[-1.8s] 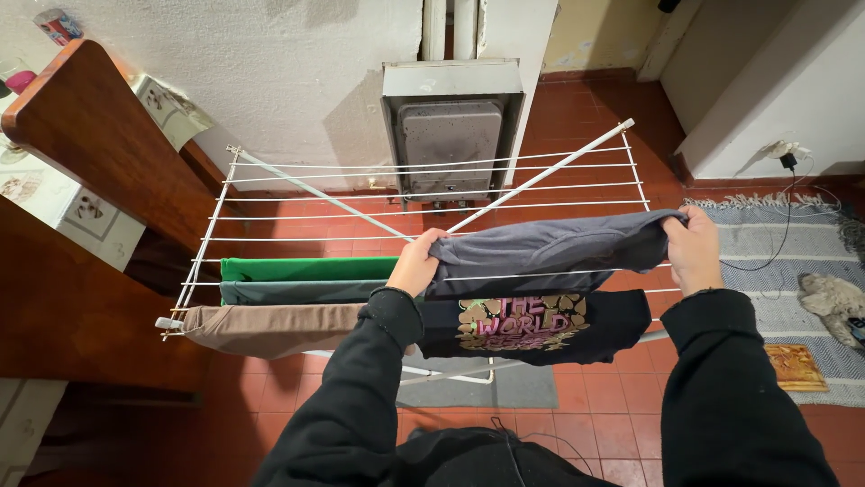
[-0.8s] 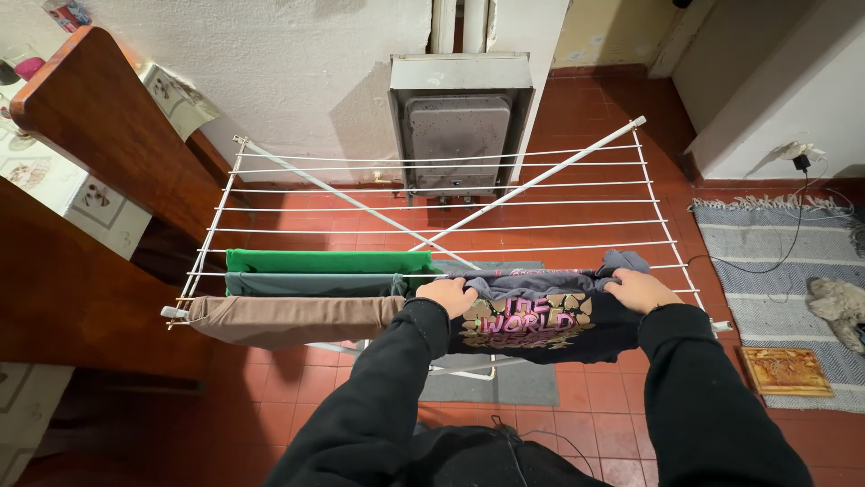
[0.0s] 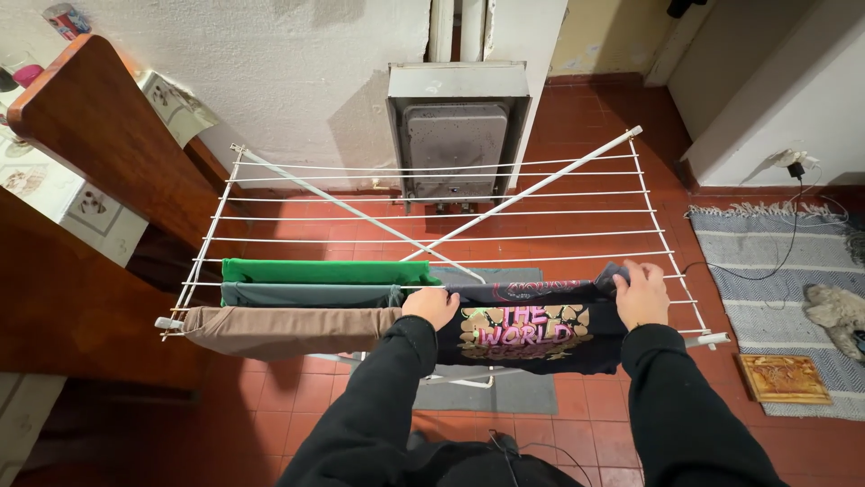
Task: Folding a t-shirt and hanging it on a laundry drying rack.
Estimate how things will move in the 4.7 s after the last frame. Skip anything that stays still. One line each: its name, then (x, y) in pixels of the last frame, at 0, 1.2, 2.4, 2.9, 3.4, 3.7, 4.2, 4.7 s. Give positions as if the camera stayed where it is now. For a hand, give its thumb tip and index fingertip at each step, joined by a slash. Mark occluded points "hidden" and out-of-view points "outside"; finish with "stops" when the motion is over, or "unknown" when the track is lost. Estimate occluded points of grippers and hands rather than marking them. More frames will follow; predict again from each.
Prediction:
left hand: (456, 296)/(444, 306) (449, 287)/(443, 287) (446, 286)/(445, 285) (421, 272)/(416, 272) (439, 288)/(428, 281) (440, 286)/(434, 287) stops
right hand: (616, 276)/(626, 262) (606, 274)/(628, 284) (632, 268)/(634, 267) (662, 274)/(662, 273) (628, 274)/(636, 275) (633, 273)/(636, 274) (648, 279)/(648, 277) (637, 274)/(638, 274)

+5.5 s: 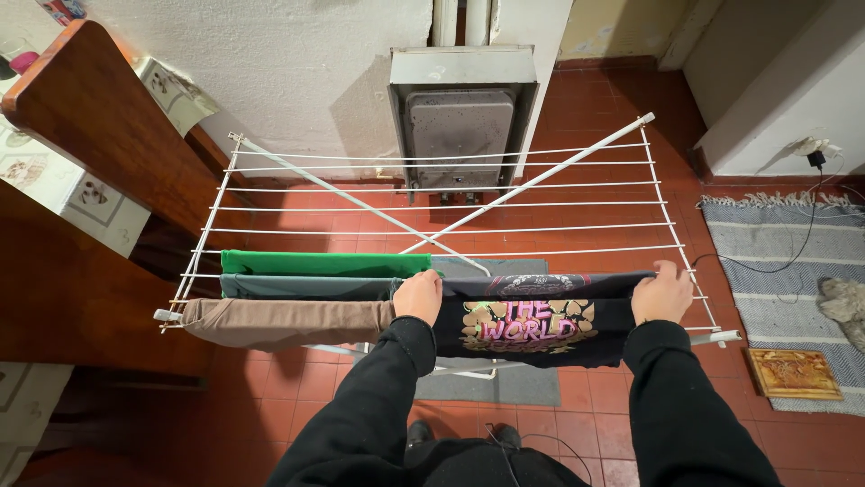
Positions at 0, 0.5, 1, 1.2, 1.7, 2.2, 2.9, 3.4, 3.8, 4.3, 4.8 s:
left hand: (438, 279)/(435, 284) (445, 282)/(437, 286) (438, 285)/(436, 288) (428, 284)/(425, 284) (458, 289)/(463, 273) (473, 299)/(469, 278) (438, 301)/(435, 281) (403, 308)/(396, 284) (389, 315)/(378, 286) (374, 334)/(365, 293) (375, 336)/(368, 301)
right hand: (655, 276)/(658, 266) (655, 275)/(652, 270) (650, 282)/(653, 276) (660, 278)/(661, 277) (641, 278)/(643, 264) (647, 279)/(654, 267) (644, 278)/(651, 270) (571, 290)/(585, 275) (484, 329)/(491, 292) (481, 310)/(491, 282) (480, 303)/(490, 284)

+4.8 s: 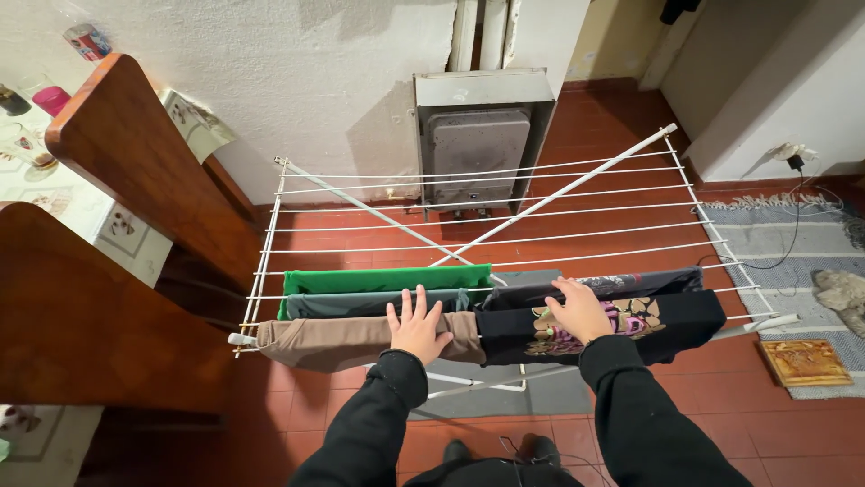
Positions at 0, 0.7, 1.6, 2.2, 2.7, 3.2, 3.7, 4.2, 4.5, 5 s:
left hand: (449, 336)/(438, 303) (445, 331)/(434, 300) (441, 344)/(430, 325) (441, 392)/(429, 371) (388, 429)/(377, 409) outside/(293, 479) outside outside outside outside
right hand: (548, 300)/(555, 282) (545, 301)/(551, 283) (536, 312)/(548, 289) (485, 343)/(487, 321) (421, 382)/(419, 370) (318, 459)/(316, 448) outside outside outside outside

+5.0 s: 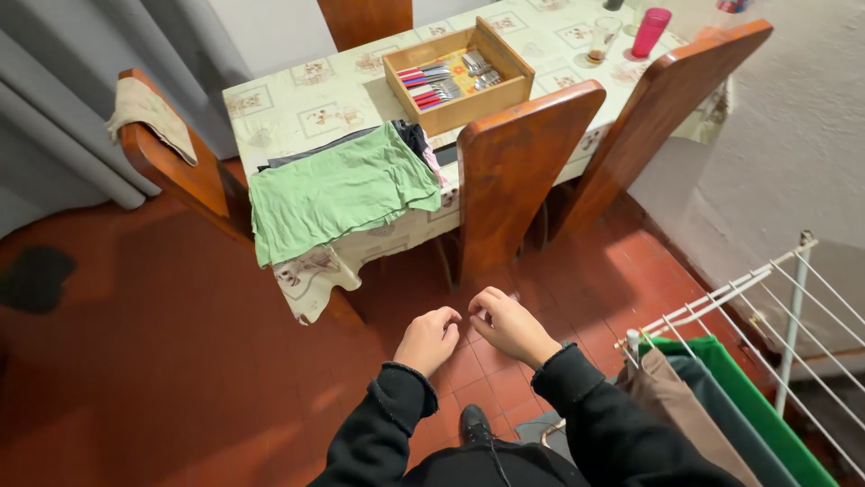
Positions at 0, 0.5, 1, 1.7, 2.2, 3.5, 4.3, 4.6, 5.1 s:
left hand: (453, 326)/(455, 318) (456, 292)/(458, 286) (454, 281)/(457, 279) (422, 273)/(425, 269) (371, 269)/(376, 266) (343, 277)/(338, 267) (348, 270)/(339, 246) (352, 277)/(345, 256) (351, 279)/(346, 260)
right hand: (474, 320)/(476, 313) (476, 287)/(476, 281) (472, 278)/(473, 272) (438, 274)/(437, 266) (401, 275)/(402, 262) (406, 239)/(394, 227) (401, 232)/(400, 230) (400, 233)/(400, 233) (398, 217)/(399, 213)

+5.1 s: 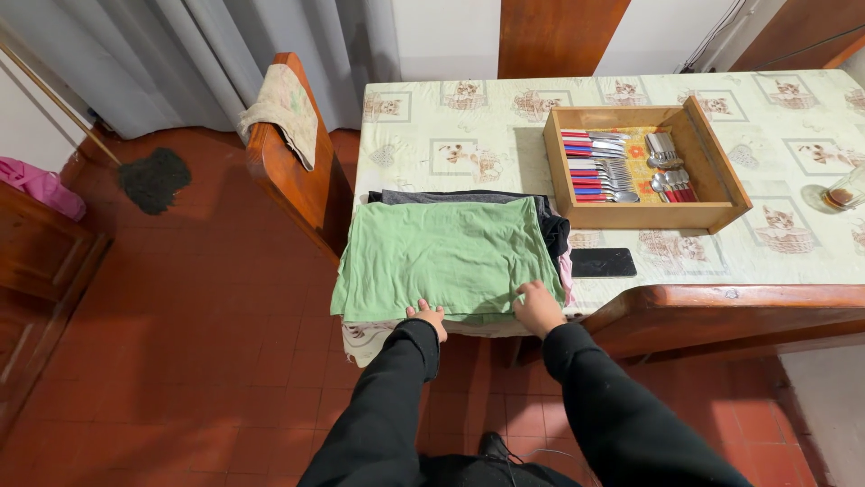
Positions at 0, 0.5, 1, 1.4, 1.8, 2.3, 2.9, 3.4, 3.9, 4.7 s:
light green t-shirt: (446, 258) (446, 258) (446, 258) (446, 258) (446, 258) (446, 258) (446, 258) (441, 257) (441, 258) (429, 254)
left hand: (435, 334)/(437, 306) (434, 333)/(437, 306) (434, 334)/(437, 306) (434, 334)/(438, 306) (435, 335)/(438, 306) (435, 333)/(438, 306) (435, 333)/(439, 305) (434, 334)/(438, 305) (435, 333)/(439, 304) (444, 320)/(426, 282)
right hand: (517, 301)/(519, 293) (534, 285)/(542, 274) (534, 279)/(542, 262) (521, 285)/(535, 261) (521, 287)/(538, 264) (526, 283)/(537, 263) (524, 284)/(535, 260) (524, 283)/(527, 263) (521, 263)/(518, 265) (495, 240)/(489, 229)

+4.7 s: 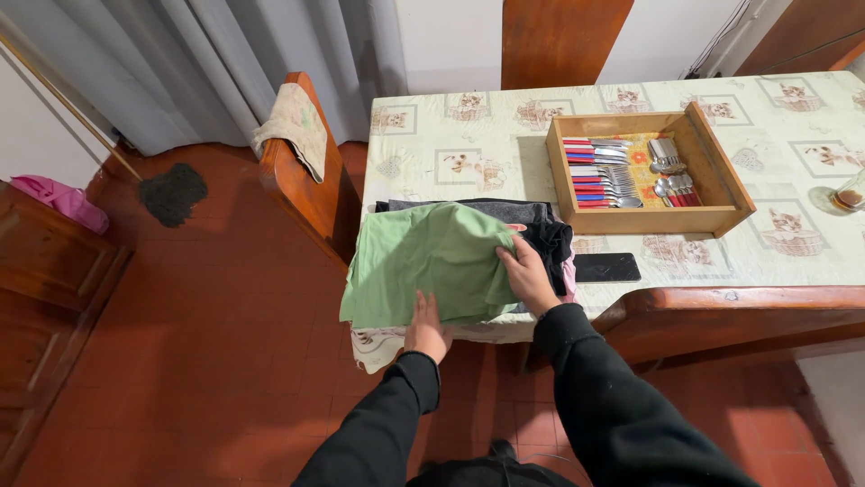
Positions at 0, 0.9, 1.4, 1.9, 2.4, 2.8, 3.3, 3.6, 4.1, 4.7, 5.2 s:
light green t-shirt: (432, 264) (480, 269) (489, 269) (470, 306) (461, 336) (455, 322) (455, 312) (471, 319) (499, 345) (544, 386) (569, 401)
left hand: (449, 329)/(431, 292) (401, 275)/(399, 273) (404, 279)/(409, 283) (422, 289)/(431, 278) (449, 324)/(439, 283) (456, 349)/(414, 279) (412, 329)/(399, 287) (407, 328)/(393, 293) (438, 349)/(421, 316) (485, 385)/(468, 348) (493, 395)/(474, 375)
right hand: (498, 249)/(493, 238) (542, 228)/(530, 220) (566, 241)/(573, 215) (497, 320)/(534, 246) (459, 365)/(465, 295) (454, 339)/(466, 291) (479, 309)/(498, 275) (517, 294)/(529, 270) (550, 324)/(556, 303) (609, 370)/(610, 342) (666, 379)/(658, 351)

